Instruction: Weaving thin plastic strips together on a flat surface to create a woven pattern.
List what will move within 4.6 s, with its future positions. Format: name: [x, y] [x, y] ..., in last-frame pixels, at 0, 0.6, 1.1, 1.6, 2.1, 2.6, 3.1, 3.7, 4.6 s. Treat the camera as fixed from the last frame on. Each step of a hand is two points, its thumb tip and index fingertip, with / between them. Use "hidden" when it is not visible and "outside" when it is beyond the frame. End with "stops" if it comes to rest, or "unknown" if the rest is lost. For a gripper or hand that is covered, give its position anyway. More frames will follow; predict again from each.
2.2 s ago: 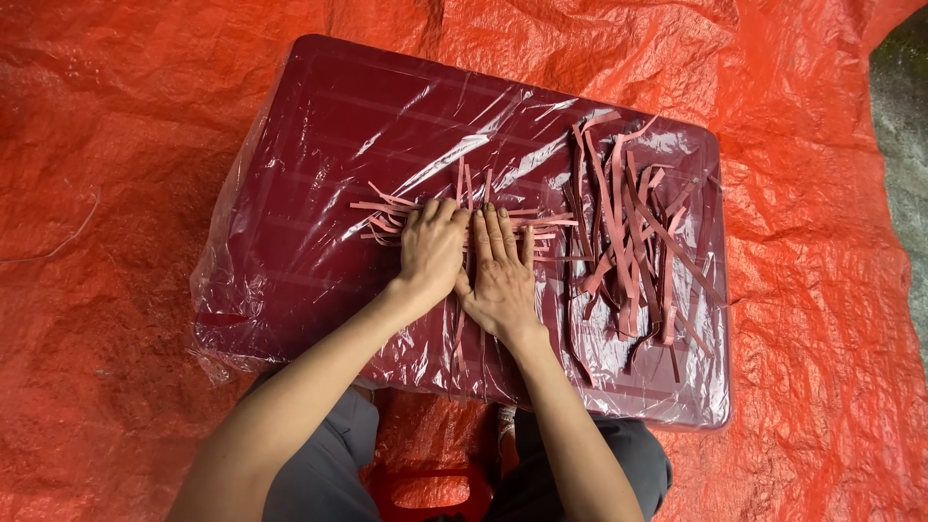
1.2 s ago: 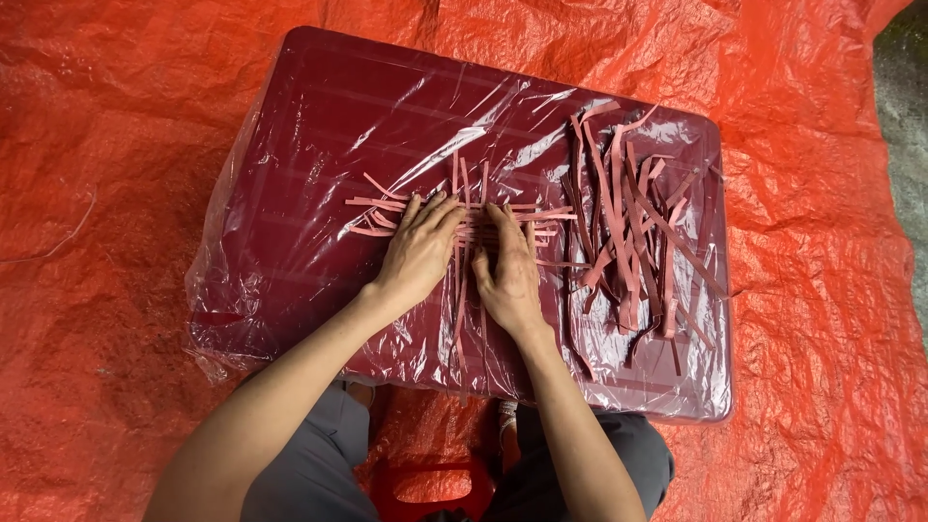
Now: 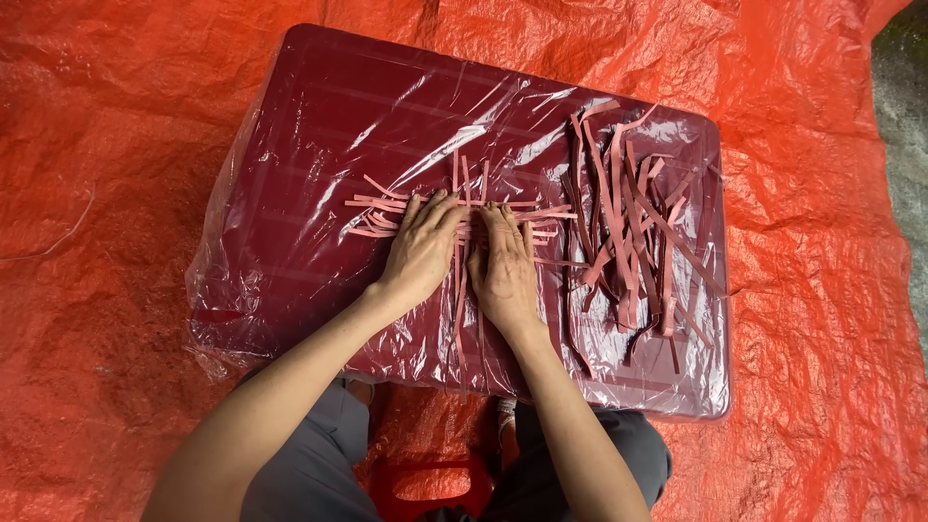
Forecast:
right hand: [475, 256]/[480, 213] [475, 256]/[479, 223] [479, 253]/[492, 229] [478, 253]/[488, 227] [480, 252]/[489, 212] [480, 254]/[489, 213] [483, 239]/[496, 199] stops

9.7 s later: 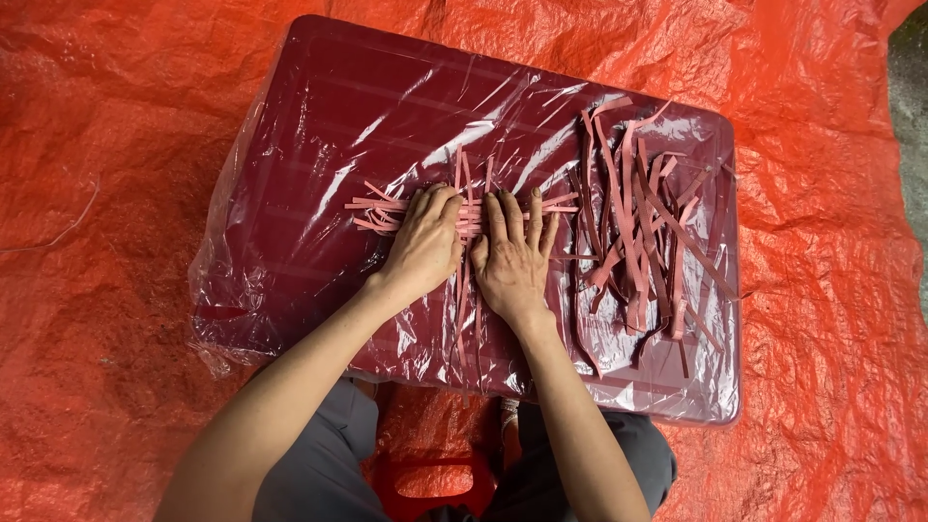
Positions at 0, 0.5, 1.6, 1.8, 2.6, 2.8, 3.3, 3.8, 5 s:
woven pink strip lattice: [468, 216] [467, 215] [474, 218] [473, 216] [473, 217] [474, 217] [472, 218] [478, 224] [501, 234]
long pink plastic strip: [616, 203] [616, 203] [616, 203] [616, 203] [616, 203] [616, 203] [616, 203] [616, 203] [662, 223]
left hand: [447, 241]/[459, 206] [449, 240]/[458, 206] [454, 239]/[464, 210] [453, 240]/[465, 217] [456, 237]/[466, 219] [455, 238]/[466, 218] [451, 239]/[466, 218] [455, 238]/[465, 219] [698, 227]/[711, 225]
right hand: [483, 244]/[491, 198] [487, 244]/[488, 196] [485, 242]/[489, 198] [486, 242]/[489, 198] [485, 241]/[490, 197] [485, 243]/[492, 196] [482, 245]/[494, 222] [465, 248]/[477, 206] [470, 255]/[497, 203]

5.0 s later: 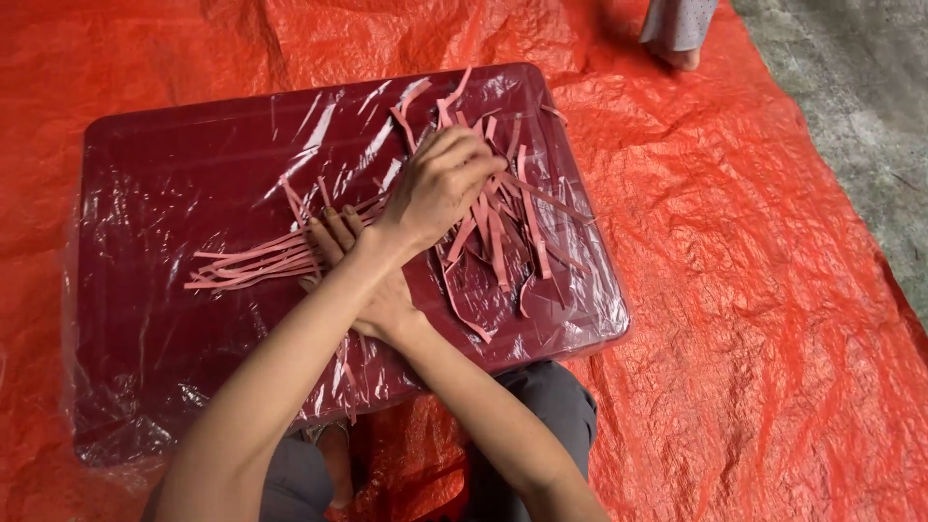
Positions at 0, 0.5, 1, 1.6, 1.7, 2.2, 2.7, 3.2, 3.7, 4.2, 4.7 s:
woven pink strip lattice: [309, 251] [273, 269] stops
long pink plastic strip: [471, 181] [268, 300] [353, 370] [355, 393] [358, 393] [372, 389] [383, 402] [384, 375] [389, 381] [408, 362] [347, 328]
left hand: [490, 174]/[499, 167] [249, 291]/[233, 259] [350, 329]/[353, 320] [359, 317]/[356, 311] [360, 319]/[357, 315] [366, 317]/[368, 321] [368, 324]/[374, 321] [364, 329]/[375, 323] [346, 309]/[345, 305] [393, 375]/[390, 372] [306, 324]/[304, 314]
right hand: [317, 278]/[319, 223] [379, 263]/[363, 239] [340, 278]/[339, 276] [356, 322]/[358, 317] [358, 325]/[361, 321] [377, 319]/[381, 319] [385, 306]/[392, 305] [399, 283]/[403, 289] [348, 311]/[350, 329] [390, 273]/[390, 288] [373, 336]/[357, 354]

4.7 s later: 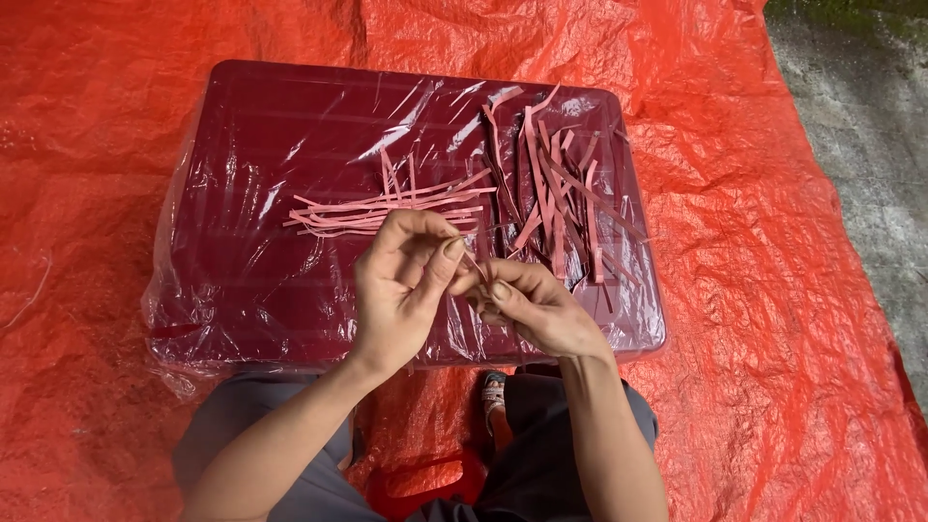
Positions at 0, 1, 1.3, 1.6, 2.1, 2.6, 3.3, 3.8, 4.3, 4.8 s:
long pink plastic strip: [476, 265] hidden hidden [306, 324] [325, 240] [317, 194] [307, 186] [376, 144] [372, 146] [400, 174]
split-off pink plastic strip: hidden [608, 233] [597, 228] [558, 238] hidden hidden hidden hidden hidden hidden
right hand: [492, 278]/[469, 295] [626, 198]/[591, 206] [638, 188]/[607, 192] [563, 208]/[563, 196] [415, 301]/[399, 304] [406, 264]/[402, 246] [368, 264]/[394, 215] stops

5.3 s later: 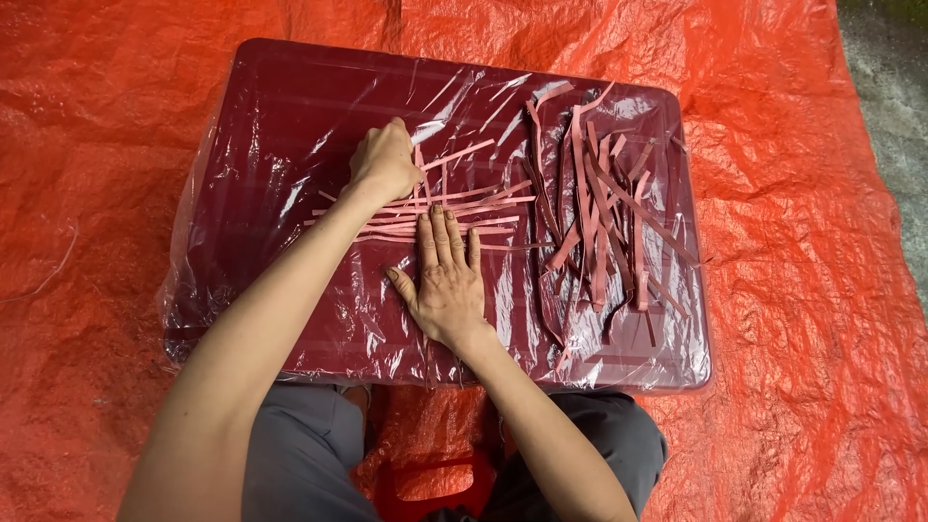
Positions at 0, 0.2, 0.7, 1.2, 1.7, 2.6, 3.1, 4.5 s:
long pink plastic strip: [415, 170] [417, 171] [411, 178] [413, 193] [421, 190] [414, 197] stops
left hand: [416, 174]/[406, 156] [418, 177]/[410, 155] [413, 185]/[403, 158] [408, 194]/[419, 158] [407, 177]/[421, 156] [415, 216]/[425, 203] [418, 228]/[437, 200] [419, 214]/[444, 197]

